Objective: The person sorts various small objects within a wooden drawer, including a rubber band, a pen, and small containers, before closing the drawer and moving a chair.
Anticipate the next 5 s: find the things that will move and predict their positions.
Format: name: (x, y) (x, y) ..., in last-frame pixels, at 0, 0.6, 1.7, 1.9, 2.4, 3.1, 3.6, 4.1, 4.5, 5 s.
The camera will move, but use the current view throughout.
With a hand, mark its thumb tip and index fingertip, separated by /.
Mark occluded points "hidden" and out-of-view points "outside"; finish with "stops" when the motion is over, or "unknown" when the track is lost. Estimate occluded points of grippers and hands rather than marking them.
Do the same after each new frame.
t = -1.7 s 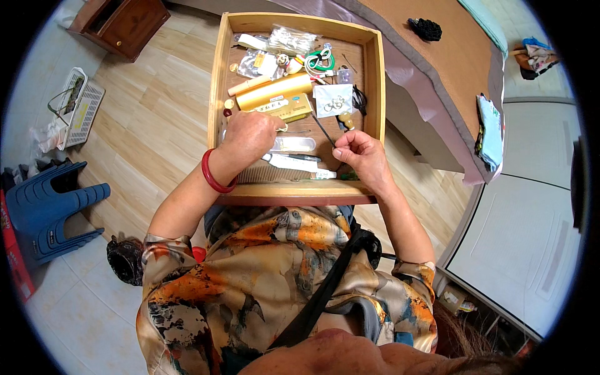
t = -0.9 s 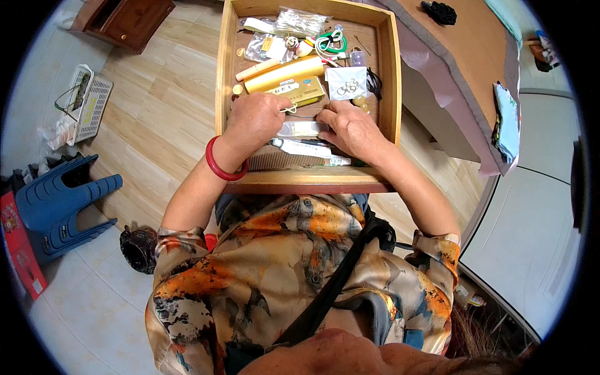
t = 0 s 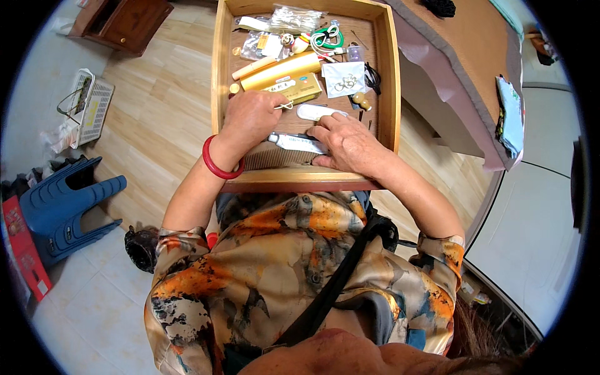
pale rubber band: (285, 105) (272, 87) (260, 83) (260, 83) (263, 84) (272, 82) (272, 82) (273, 83) (273, 82) (268, 78)
black and clear pen: (298, 136) (296, 125) (294, 122) (292, 116) stops
small white tube: (296, 142) (298, 136) (323, 120) (318, 104) (351, 126) stops
wooden comb: (279, 157) (279, 157) (279, 157) (279, 157) (283, 137) (290, 127) stops
metal nail clipper: hidden hidden hidden hidden (297, 158) (297, 158) (305, 151) (327, 129) (309, 135) hidden
green and white tube: (299, 155) (299, 155) (299, 155) (299, 155) (299, 155) (299, 155) (299, 155) (299, 155) (306, 151) (319, 153)
black hair tie: hidden hidden hidden hidden (263, 155) (263, 155) (263, 155) (263, 155) (263, 155) (282, 148)
left hand: (275, 108)/(282, 103) (270, 92)/(274, 82) (269, 83)/(270, 76) (268, 83)/(270, 77) (272, 84)/(275, 78) (276, 86)/(279, 81) (278, 86)/(280, 81) (279, 87)/(280, 82) (279, 85)/(280, 80) (278, 82)/(278, 76)
right hand: (322, 160)/(316, 135) (325, 152)/(326, 130) (340, 136)/(336, 130) (341, 133)/(336, 118) (329, 142)/(333, 128) (327, 154)/(326, 140) (329, 151)/(326, 142) (357, 133)/(358, 124) (329, 151)/(326, 146) (306, 157)/(305, 150)

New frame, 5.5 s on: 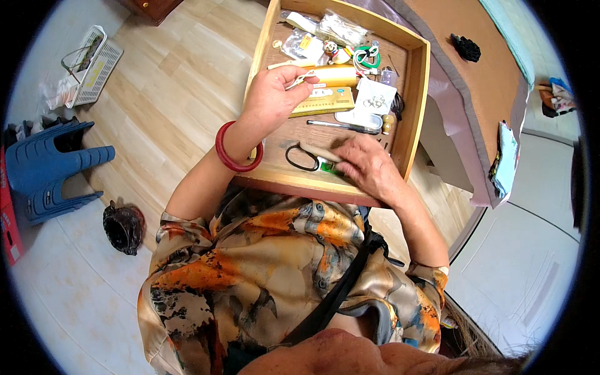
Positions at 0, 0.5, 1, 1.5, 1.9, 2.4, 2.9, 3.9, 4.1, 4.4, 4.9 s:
pale rubber band: (300, 80) (301, 80) hidden hidden hidden hidden (330, 82) (329, 83) (335, 86) (344, 89) (359, 96)
black and clear pen: (339, 126) (334, 124) (381, 107) (389, 105) (414, 100) (479, 112) (385, 148) (389, 146) (408, 141) (419, 138) (400, 137)
wooden comb: (328, 153) (345, 149) stops
left hand: (311, 88)/(314, 82) (314, 86)/(318, 81) (326, 82)/(328, 98) (369, 106)/(360, 127) (375, 108)/(369, 130) (358, 90)/(360, 124) (321, 58)/(339, 77) (319, 51)/(339, 74) (324, 55)/(345, 76) (340, 71)/(360, 96) (358, 101)/(369, 119)
right hand: (343, 166)/(340, 152) (343, 137)/(342, 130) (381, 94)/(381, 99) (384, 90)/(377, 95) (401, 90)/(391, 90) (475, 102)/(469, 110) (358, 134)/(362, 129) (364, 132)/(367, 130) (395, 129)/(392, 121) (406, 126)/(404, 122) (383, 127)/(382, 127)

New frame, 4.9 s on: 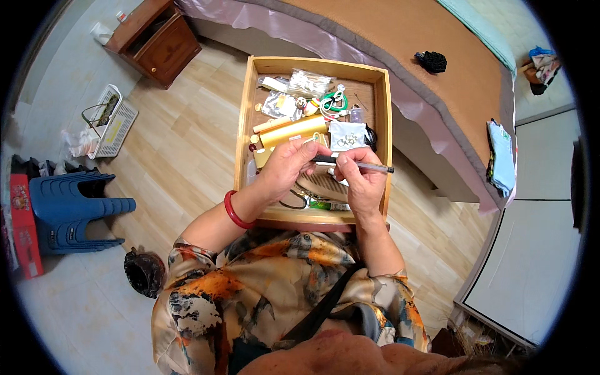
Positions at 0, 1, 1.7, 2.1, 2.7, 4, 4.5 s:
pale rubber band: (316, 139) (269, 191) (272, 189) (268, 187) (266, 190) (270, 195) (268, 195)
black and clear pen: (349, 163) hidden (297, 204) stops
small white tube: (340, 178) (339, 176) (350, 191) (357, 200) stops
wooden comb: (324, 186) (324, 185) (334, 170) (344, 148) (297, 181) stops
left hand: (315, 143)/(329, 156) (269, 200)/(270, 197) (272, 198)/(272, 195) (269, 195)/(269, 190) (268, 197)/(268, 192) (270, 201)/(270, 197) (267, 200)/(267, 197)
right hand: (341, 159)/(340, 160) (350, 198)/(350, 182) (349, 162)/(349, 163) (360, 142)/(362, 149) (302, 172)/(304, 164) (364, 210)/(364, 194) (365, 187)/(366, 182)

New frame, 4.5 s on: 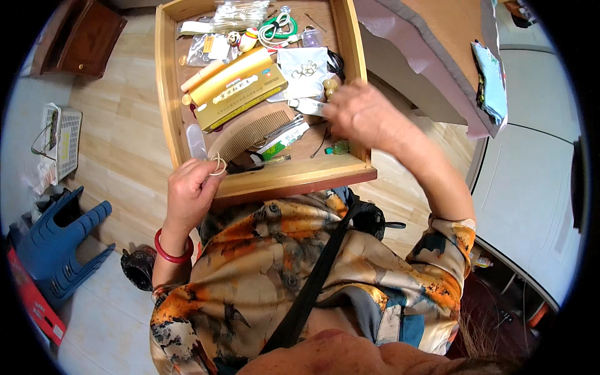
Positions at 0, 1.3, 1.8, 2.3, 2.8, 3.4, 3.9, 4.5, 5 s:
wooden drawer: (262, 96) (262, 96) (262, 96) (262, 96) (262, 96) (262, 96) (262, 96) (262, 81) (261, 81)
pale rubber band: (217, 165) (219, 165) (219, 163) (226, 167) (237, 158) (244, 170) (267, 190) (389, 122) hidden
white packet with metal rings: (303, 69) (296, 72) (293, 99) stops
left hand: (218, 172)/(217, 168) (220, 173)/(219, 168) (221, 172)/(220, 167) (229, 180)/(241, 166) (220, 159)/(253, 150) (226, 162)/(242, 167) (257, 174)/(268, 177) (196, 163)/(179, 143) (196, 158)/(178, 135)
right hand: (337, 124)/(337, 118) (303, 109)/(300, 80) (316, 139)/(310, 122) (270, 167)/(263, 134) (253, 158)/(242, 150) (267, 171)/(272, 190) (299, 199)/(246, 187) (378, 135)/(387, 101) (353, 139)/(354, 112)

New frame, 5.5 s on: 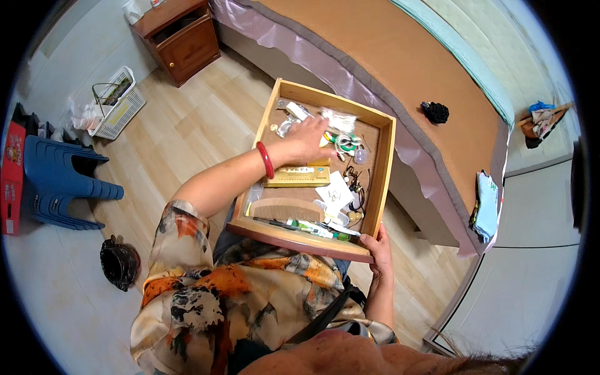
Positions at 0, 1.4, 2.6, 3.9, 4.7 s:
wooden drawer: (319, 169) (307, 173) (316, 198) (329, 238) (340, 263)
pale rubber band: hidden hidden (335, 294) (312, 306) (307, 299)
left hand: (332, 156)/(326, 122) (250, 234)/(254, 222) (253, 215)/(255, 214) (269, 209)/(271, 207) (295, 192)/(287, 179)
right hand: (363, 237)/(368, 221) (371, 237)/(371, 218) (332, 294)/(331, 287) (302, 313)/(302, 305) (298, 306)/(298, 300)

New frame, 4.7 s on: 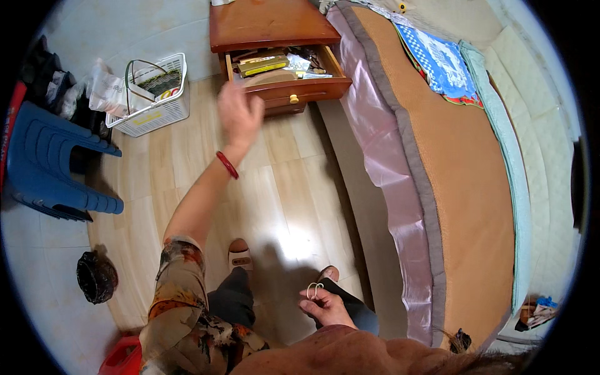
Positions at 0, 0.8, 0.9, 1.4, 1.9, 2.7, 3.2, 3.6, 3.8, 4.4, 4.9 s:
wooden drawer: (286, 75) (277, 57) (267, 94) stops
pale rubber band: (314, 291) (321, 289) (321, 291) (359, 370) outside hidden hidden hidden hidden hidden hidden
black and blue scrunchies: (460, 340) (460, 340) (460, 340) (460, 340) (460, 340) (489, 304) (480, 281) (335, 292) (320, 321) (296, 358) (326, 336)
left hand: (255, 100)/(243, 85) (259, 74)/(257, 63) (262, 84)/(259, 75) (277, 344)/(276, 338) outside outside outside outside (264, 289)/(262, 284) (277, 127)/(276, 140) (271, 125)/(272, 142)
right hand: (300, 303)/(300, 296) (311, 306)/(311, 297) (312, 309)/(313, 300) outside outside (504, 364)/(514, 359) (518, 340)/(509, 343) outside outside (303, 355)/(302, 357) (316, 316)/(323, 324)

